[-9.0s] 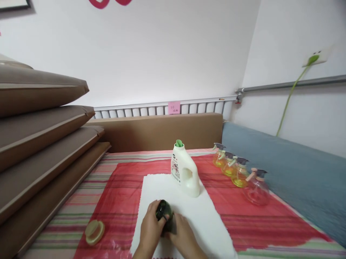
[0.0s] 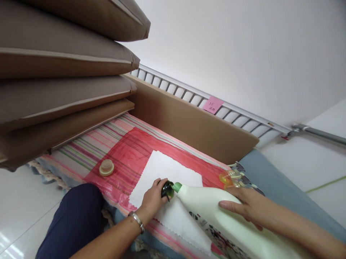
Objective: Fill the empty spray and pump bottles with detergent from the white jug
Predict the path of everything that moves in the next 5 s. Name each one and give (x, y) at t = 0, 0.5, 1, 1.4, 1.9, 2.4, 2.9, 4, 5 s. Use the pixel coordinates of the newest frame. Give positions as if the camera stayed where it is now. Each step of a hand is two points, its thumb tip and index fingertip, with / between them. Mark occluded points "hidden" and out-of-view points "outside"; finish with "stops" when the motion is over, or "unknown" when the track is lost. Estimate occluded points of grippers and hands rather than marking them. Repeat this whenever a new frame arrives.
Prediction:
dark green bottle: (168, 191) (168, 191) (168, 191) (168, 191) (168, 190) (167, 190) (167, 190) (173, 192) (178, 193)
white detergent jug: hidden hidden (231, 220) (230, 220) (230, 221) (216, 226) (217, 194) (200, 165) (200, 165)
left hand: (167, 198)/(168, 180) (168, 198)/(168, 180) (168, 198)/(168, 180) (168, 198)/(168, 180) (168, 197)/(168, 180) (167, 196)/(167, 179) (164, 194)/(166, 178) (168, 193)/(166, 177) (205, 162)/(201, 165)

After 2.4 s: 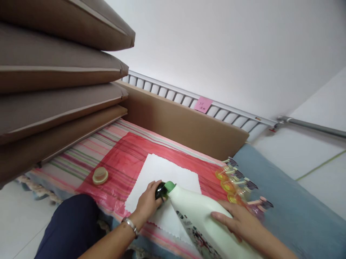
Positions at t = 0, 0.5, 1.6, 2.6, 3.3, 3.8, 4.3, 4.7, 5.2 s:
dark green bottle: (161, 192) (162, 193) (167, 194) (173, 195) (173, 195) (171, 195) (169, 192) (202, 202) (202, 201)
black pump head with tube: hidden hidden hidden (188, 169) (168, 180) (162, 181) (161, 179) (187, 181) (194, 179)
white detergent jug: (208, 223) (210, 191) (195, 164) stops
left hand: (162, 199)/(162, 181) (160, 197)/(161, 181) (163, 196)/(160, 179) (193, 161)/(190, 164) (175, 176)/(173, 179) (170, 190)/(166, 178) (169, 196)/(164, 177) (204, 211)/(190, 181) (200, 184)/(193, 174)
right hand: (212, 211)/(211, 215) (221, 187)/(220, 188) (193, 197)/(189, 195) (185, 205)/(180, 204) (182, 208)/(178, 209) (181, 209)/(177, 209) (180, 208)/(177, 208) (209, 213)/(198, 191) (209, 207)/(201, 191)

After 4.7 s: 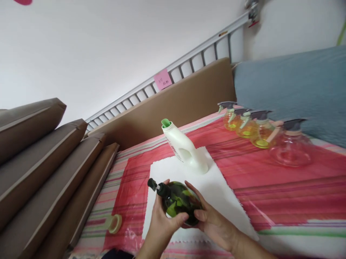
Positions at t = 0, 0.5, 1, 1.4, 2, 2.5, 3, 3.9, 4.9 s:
dark green bottle: (181, 202) (186, 196) (184, 198) (185, 198) (185, 196) (184, 198) (185, 197) (185, 208) (185, 204)
left hand: (185, 212)/(167, 181) (165, 184)/(160, 175) (163, 185)/(158, 169) (168, 191)/(156, 168) (163, 184)/(159, 180) (166, 187)/(163, 175) (164, 185)/(164, 174) (167, 190)/(169, 180) (167, 188)/(167, 178)
right hand: (197, 209)/(188, 182) (197, 198)/(193, 179) (196, 196)/(188, 184) (196, 197)/(188, 183) (195, 201)/(192, 180) (196, 196)/(189, 183) (195, 196)/(190, 183) (194, 191)/(177, 201) (195, 190)/(181, 192)

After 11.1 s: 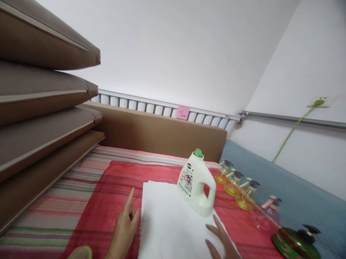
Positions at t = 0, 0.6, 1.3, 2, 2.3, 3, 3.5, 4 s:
left hand: (139, 206)/(131, 189) (142, 213)/(129, 191) (138, 208)/(125, 189) (137, 210)/(123, 189) (138, 211)/(124, 190) (138, 212)/(122, 190) (135, 211)/(122, 191) (134, 212)/(132, 192)

